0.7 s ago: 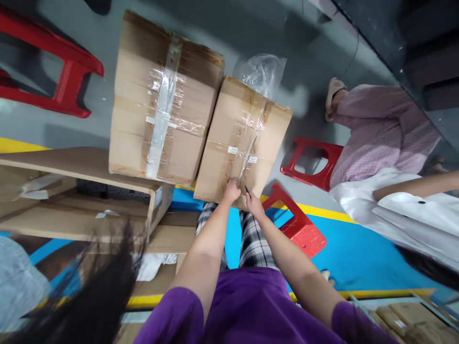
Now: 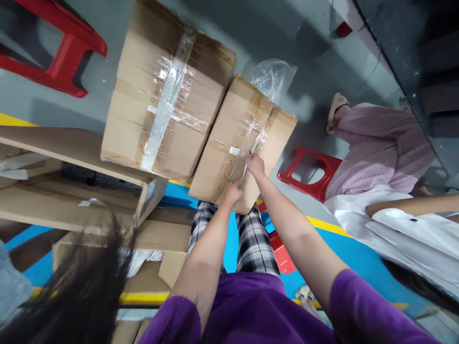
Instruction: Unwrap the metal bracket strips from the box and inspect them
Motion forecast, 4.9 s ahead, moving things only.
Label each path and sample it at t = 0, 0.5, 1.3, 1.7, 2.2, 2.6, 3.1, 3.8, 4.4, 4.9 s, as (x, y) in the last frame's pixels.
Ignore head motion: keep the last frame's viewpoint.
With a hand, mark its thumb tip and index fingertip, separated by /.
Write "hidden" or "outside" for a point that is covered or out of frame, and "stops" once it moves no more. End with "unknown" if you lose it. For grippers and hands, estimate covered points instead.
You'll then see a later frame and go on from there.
taped cardboard box of wrapped parts: (244, 145) (241, 147) (235, 150) stops
thin black cutting tool: (250, 170) (255, 150) (285, 105) (275, 103) (284, 97) (278, 102) (264, 89) (264, 88) (265, 85) (260, 90)
left hand: (240, 190)/(240, 178) (240, 192)/(241, 180) (262, 140)/(259, 134) (265, 139)/(264, 137) (271, 149)/(272, 140) (251, 137)/(249, 117) (249, 131)/(252, 109) (243, 129)/(252, 106) (239, 127)/(247, 110) (238, 127)/(247, 111)

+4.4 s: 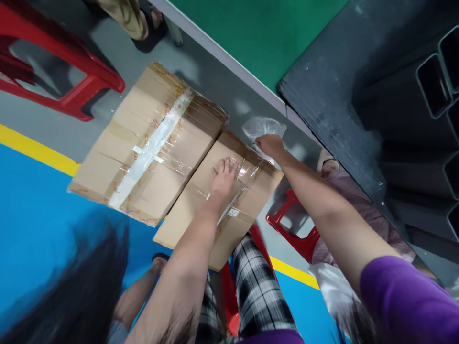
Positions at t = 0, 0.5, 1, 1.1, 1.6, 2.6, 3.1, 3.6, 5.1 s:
taped cardboard box of wrapped parts: (222, 199) (222, 199) (222, 199) (222, 199) (222, 199) (222, 199) (222, 199) (227, 197) (223, 212)
thin black cutting tool: (257, 142) (252, 146) (256, 178) (245, 204) (175, 269) (211, 232) (250, 159) (234, 179) (153, 260)
left hand: (226, 178)/(237, 162) (225, 178)/(236, 163) (226, 181)/(236, 162) (224, 185)/(234, 168) (137, 211)/(144, 195) (217, 203)/(221, 203) (212, 200)/(215, 201) (208, 202)/(206, 206) (201, 227)/(204, 216)
right hand: (258, 144)/(257, 147) (256, 148)/(255, 150) (257, 178)/(254, 177) (246, 205)/(244, 201) (173, 274)/(172, 265) (209, 233)/(209, 225) (250, 163)/(249, 161) (231, 182)/(228, 179) (151, 263)/(154, 254)

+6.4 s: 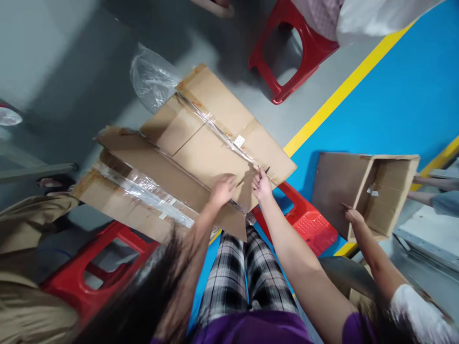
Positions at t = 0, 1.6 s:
taped cardboard box of wrapped parts: (204, 153) (233, 142)
thin black cutting tool: (265, 173) (269, 188)
left hand: (232, 183)/(235, 177) (268, 160)/(265, 159)
right hand: (264, 166)/(260, 168) (267, 187)/(264, 191)

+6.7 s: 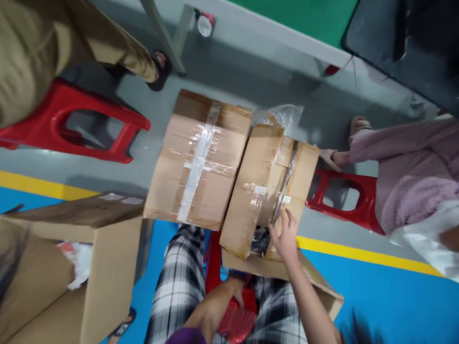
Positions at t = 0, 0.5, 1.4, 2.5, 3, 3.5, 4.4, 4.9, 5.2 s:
taped cardboard box of wrapped parts: (269, 193) (277, 199) (287, 207) (331, 249) (305, 256) (284, 262) outside stops
flat cardboard sheet: (276, 183) (276, 183) (276, 183) (276, 183) hidden hidden (317, 210) (314, 223) (321, 230)
right hand: (272, 223)/(280, 207) (307, 248)/(313, 229) (301, 240)/(300, 231) (330, 275)/(326, 267) unknown

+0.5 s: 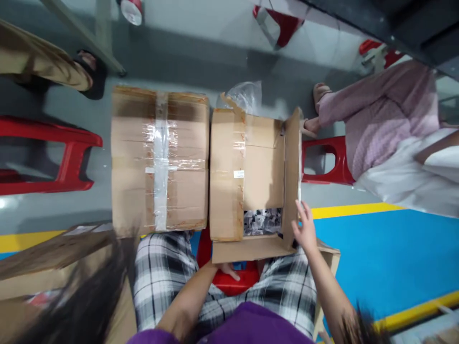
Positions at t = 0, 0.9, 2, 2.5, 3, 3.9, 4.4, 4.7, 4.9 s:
taped cardboard box of wrapped parts: (255, 182) (266, 186) (304, 212) (284, 227) (267, 240) outside stops
flat cardboard sheet: (261, 178) (261, 178) (261, 178) hidden hidden (294, 184) (294, 196) (301, 202) (265, 189)
right hand: (293, 219)/(294, 200) (290, 214)/(287, 206) (315, 237)/(311, 231) unknown

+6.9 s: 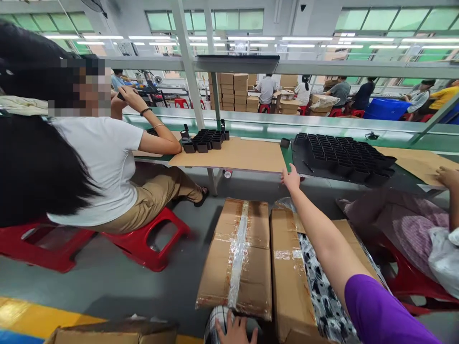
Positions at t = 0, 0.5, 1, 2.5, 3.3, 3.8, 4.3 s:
taped cardboard box of wrapped parts: (323, 277) (333, 273) (326, 277) (324, 266) (323, 262) stops
plastic-wrapped metal bracket strip: hidden hidden hidden (292, 313) (312, 324) (308, 309) (311, 297)
right hand: (281, 171)/(287, 166) (297, 287)/(293, 282) (284, 335)/(279, 306) outside/(310, 331) (317, 311)/(315, 318) (315, 307)/(313, 307) (326, 297)/(330, 303)

